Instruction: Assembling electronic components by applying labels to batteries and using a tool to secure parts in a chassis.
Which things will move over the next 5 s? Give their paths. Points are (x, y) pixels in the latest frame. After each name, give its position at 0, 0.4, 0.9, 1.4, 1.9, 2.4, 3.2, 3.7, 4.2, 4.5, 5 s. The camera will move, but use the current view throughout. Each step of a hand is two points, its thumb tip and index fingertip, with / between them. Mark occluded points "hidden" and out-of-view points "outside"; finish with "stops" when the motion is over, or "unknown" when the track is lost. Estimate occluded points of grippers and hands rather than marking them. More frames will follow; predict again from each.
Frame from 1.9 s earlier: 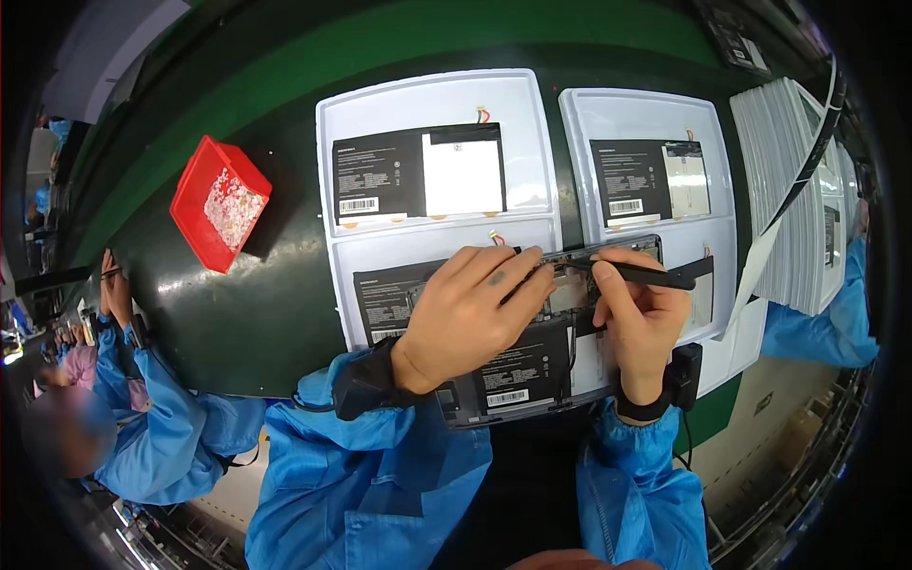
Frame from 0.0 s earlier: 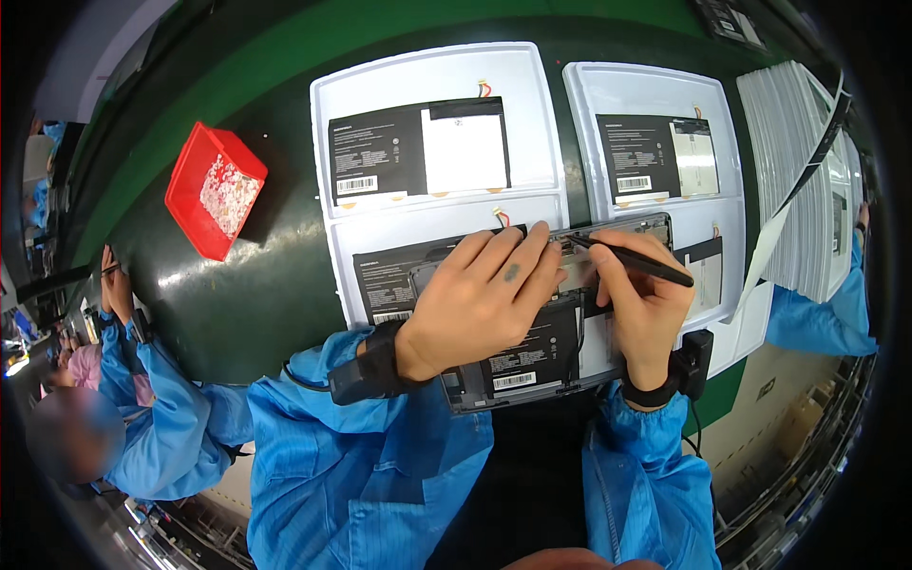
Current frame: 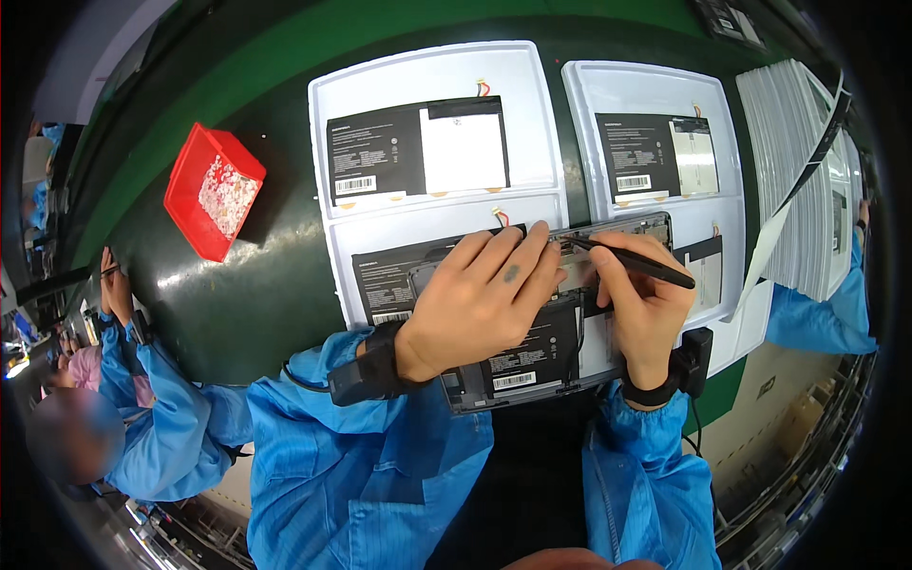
open tablet chassis: (553, 316) (546, 307) (576, 310) (563, 306) (548, 139) outside outside stops
black tweezers: (631, 259) (624, 264) (628, 260) (705, 305) (749, 271) (743, 282) (781, 304) (596, 292) (538, 273) hidden hidden
white tray with two batteries: (654, 195) (654, 195) (654, 195) (654, 195) (654, 195) (654, 195) (689, 202) (451, 187) (428, 198) (420, 198) (386, 165)
left hand: (546, 276)/(550, 247) (544, 275)/(548, 247) (539, 273)/(549, 250) (385, 334)/(375, 317) (371, 156)/(384, 136) outside (623, 221)/(614, 186) (337, 242)/(310, 195) (321, 257)/(303, 221) (315, 173)/(306, 126) (391, 53)/(374, 40)
right hand: (597, 255)/(602, 234) (585, 261)/(589, 239) (593, 255)/(597, 236) (685, 308)/(691, 282) (744, 269)/(737, 253) (744, 272)/(748, 257) (765, 274)/(763, 263) (588, 280)/(598, 262) (550, 284)/(562, 247) (532, 232)/(547, 186) (482, 383)/(479, 376)

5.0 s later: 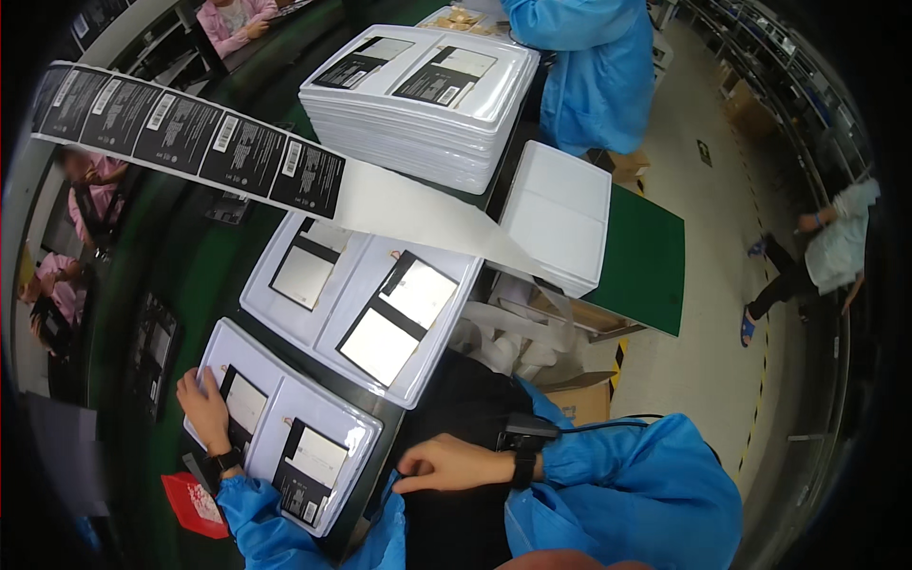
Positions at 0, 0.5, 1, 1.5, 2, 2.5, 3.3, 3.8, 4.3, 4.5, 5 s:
black tweezers: hidden hidden hidden (302, 358) (302, 358) (302, 358) (268, 349) (249, 343) (262, 282) (327, 193) (324, 188)
white tray with two batteries: (276, 423) (314, 469) (362, 337) (458, 47) (418, 63) stops
white tray with two batteries: hidden (319, 478) (364, 342) (475, 57) (432, 71) hidden hidden hidden hidden hidden hidden
left hand: (205, 373)/(196, 371) (224, 429)/(219, 439) (173, 395)/(211, 390) (272, 373)/(274, 374) (274, 377)/(278, 379) (287, 377)/(286, 381) (304, 364)/(279, 346) (253, 363)/(242, 355) (262, 372)/(253, 362) (262, 368)/(259, 360) (261, 367)/(262, 359)
right hand: (394, 486)/(412, 482) (380, 510)/(365, 498) (505, 351)/(469, 315) (572, 67)/(553, 50) (509, 51)/(499, 47) (566, 34)/(561, 21) (271, 311)/(269, 309) (266, 312)/(266, 312) (262, 281)/(258, 285) (323, 171)/(311, 183) (317, 162)/(298, 166)

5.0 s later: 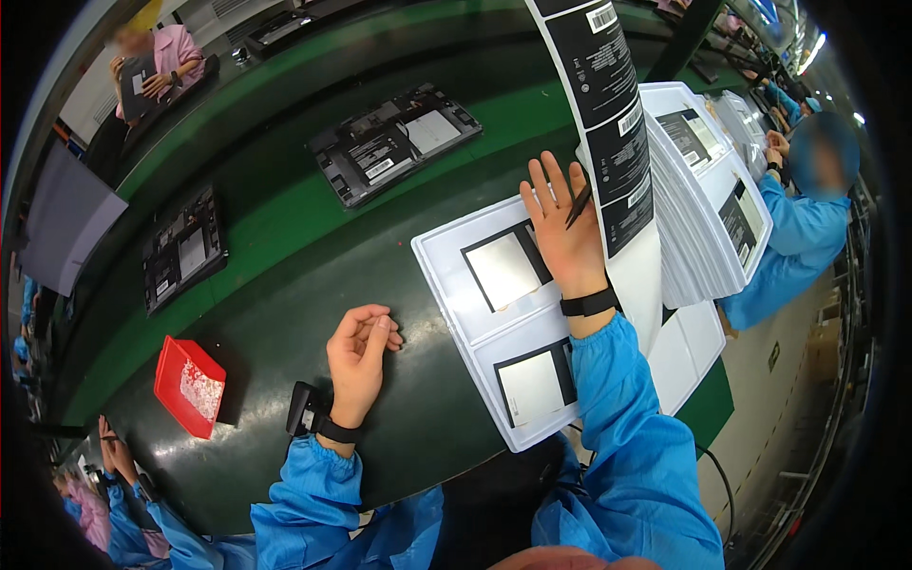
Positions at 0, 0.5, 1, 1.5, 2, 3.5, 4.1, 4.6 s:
open tablet chassis: (395, 142) (395, 142) (395, 142) (395, 142) (395, 142) (355, 151) (351, 166) (327, 321)
black tweezers: (579, 205) (568, 209) (585, 209) (543, 215) (539, 222) (546, 211) hidden hidden
left hand: (384, 319)/(388, 310) (396, 317)/(398, 306) (397, 314)/(391, 310) (377, 313)/(383, 306) (389, 317)/(389, 303) (304, 190)/(268, 177) (266, 197)/(259, 186) (241, 371)/(229, 348)
right hand: (596, 180)/(572, 164) (587, 181)/(555, 164) (604, 191)/(576, 163) (568, 190)/(547, 179) (559, 199)/(541, 187) (563, 184)/(547, 183) (560, 191)/(557, 178) (547, 195)/(542, 186)

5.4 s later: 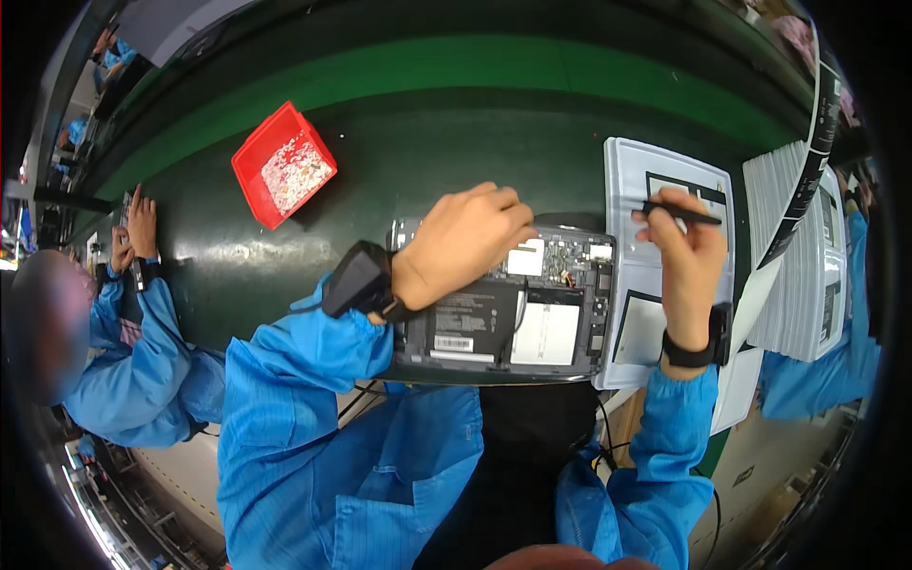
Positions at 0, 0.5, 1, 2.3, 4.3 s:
open tablet chassis: (502, 302) (491, 320) (495, 318) (496, 316) (489, 331)
black tweezers: (678, 214) (585, 281) (555, 287) (564, 287) (565, 289)
left hand: (524, 240)/(519, 221) (494, 272)/(495, 257) (487, 280)/(491, 262) (478, 270)/(487, 254) (489, 276)/(490, 261)
right hand: (658, 214)/(658, 193) (551, 286)/(562, 259) (523, 287)/(533, 267) (534, 296)/(537, 274) (542, 283)/(551, 266)

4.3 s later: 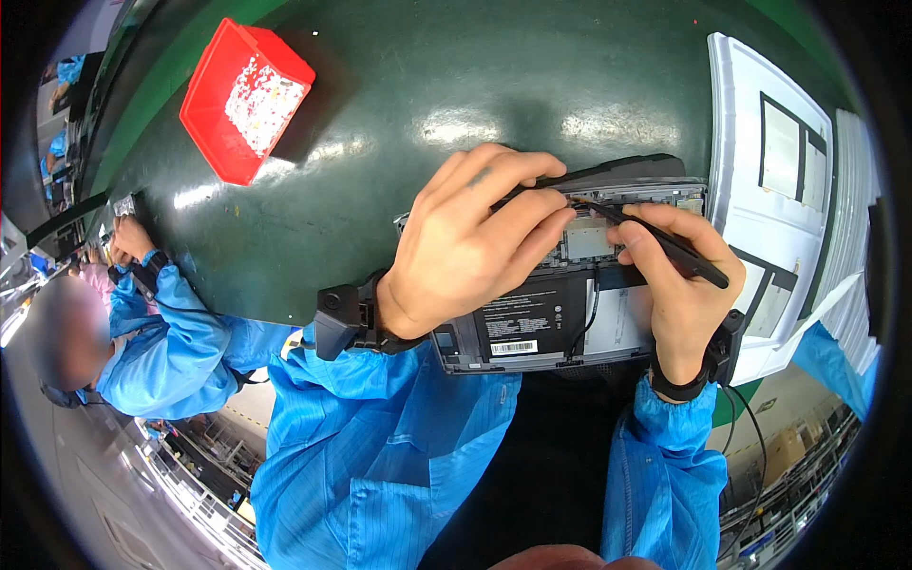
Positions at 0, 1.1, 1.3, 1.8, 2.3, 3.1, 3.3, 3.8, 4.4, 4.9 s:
open tablet chassis: (549, 279) (546, 279) (549, 277) (550, 277) (559, 260) outside hidden hidden hidden hidden
black tweezers: (656, 242) (657, 238) (655, 247) (634, 253) (752, 261) (753, 317) (757, 338) (795, 214) hidden hidden
white tray with two batteries: (770, 221) (770, 221) (770, 221) (770, 221) (770, 221) (770, 221) (770, 221) (761, 214) (664, 179) (690, 192)
left hand: (551, 213)/(555, 198) (531, 223)/(571, 199) (523, 224)/(566, 200) (515, 240)/(552, 208) (389, 276)/(390, 249) outside outside (709, 252)/(714, 239) (602, 226)/(607, 216) unknown
right hand: (626, 229)/(638, 204) (623, 228)/(638, 202) (618, 240)/(637, 206) (602, 242)/(615, 217) (731, 241)/(746, 226) (766, 311)/(765, 297) (769, 329)/(772, 315) (790, 247)/(818, 227) (850, 295)/(869, 288) (808, 328)/(811, 327)

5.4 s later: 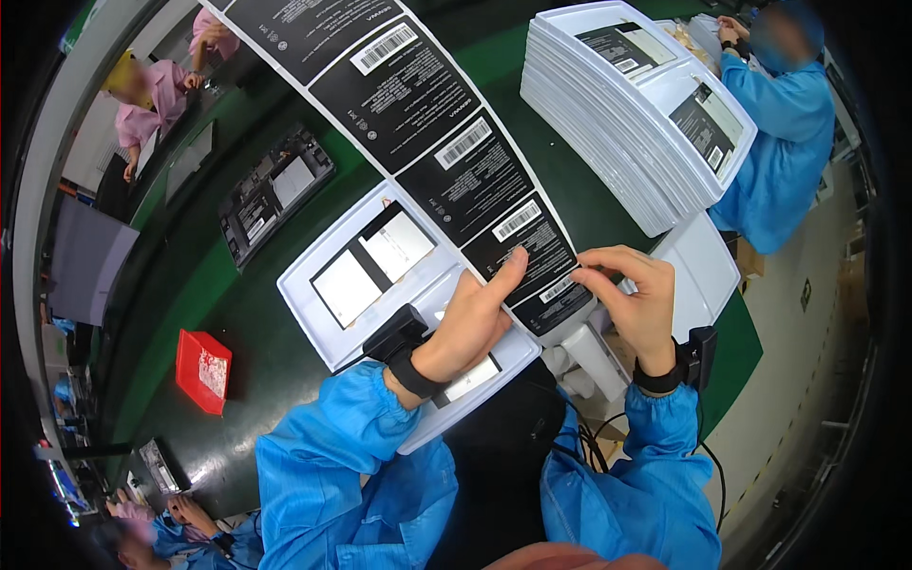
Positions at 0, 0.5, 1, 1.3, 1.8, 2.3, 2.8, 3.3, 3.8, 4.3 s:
long strip of black labels: (435, 142) (390, 97) (383, 119) (383, 119) (383, 119) (383, 119) (383, 119) (383, 119) (365, 175) (361, 139)
black barcode label: (553, 299) (676, 280) (370, 289) (324, 346) (336, 284) (347, 282) (340, 288) (346, 262) (362, 250) (362, 250)
left hand: (518, 251)/(533, 235) (515, 245)/(515, 236) (389, 336)/(402, 271) (359, 325)/(363, 310) (328, 327)/(315, 309) (326, 323)/(320, 312) (352, 327)/(340, 291) (406, 303)/(384, 248) (451, 204)/(467, 179) (462, 188)/(482, 173)
right hand: (579, 275)/(582, 260) (670, 262)/(688, 259) (476, 315)/(477, 306) (443, 302)/(430, 267) (371, 256)/(383, 257) (372, 258)/(384, 256) (398, 268)/(400, 257) (530, 234)/(533, 207) (521, 195)/(519, 182) (531, 211)/(529, 194)

